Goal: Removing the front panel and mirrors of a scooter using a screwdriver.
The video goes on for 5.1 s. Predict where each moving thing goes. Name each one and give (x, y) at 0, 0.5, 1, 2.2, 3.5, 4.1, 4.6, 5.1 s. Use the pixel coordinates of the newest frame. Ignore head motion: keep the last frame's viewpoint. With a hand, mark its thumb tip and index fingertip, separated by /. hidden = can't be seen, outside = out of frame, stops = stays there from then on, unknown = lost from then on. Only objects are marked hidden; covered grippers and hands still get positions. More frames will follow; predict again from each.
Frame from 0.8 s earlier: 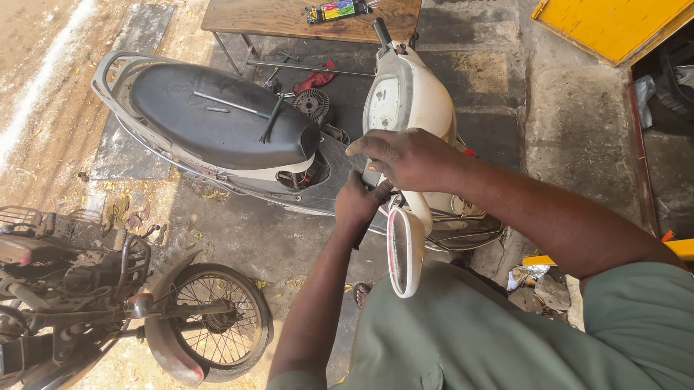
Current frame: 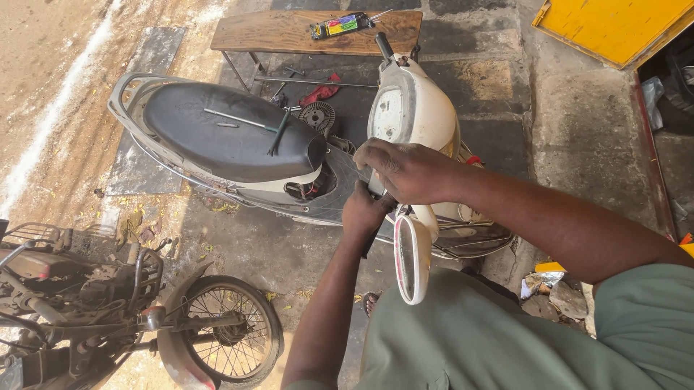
green-handled screwdriver: hidden (366, 161) (412, 147) outside (404, 279) (445, 275) (450, 245) (418, 256)
left hand: (400, 193)/(368, 195) (386, 215)/(369, 223) (373, 225)/(373, 245) (436, 181)/(441, 207) (390, 248)/(414, 242) (438, 263)/(453, 264) (427, 234)/(420, 227) (412, 260)/(403, 255)
right hand: (375, 178)/(363, 158) (369, 172)/(364, 150) (400, 150)/(409, 134) outside (422, 296)/(419, 287) (444, 283)/(453, 274) (439, 248)/(442, 247) (408, 260)/(411, 257)

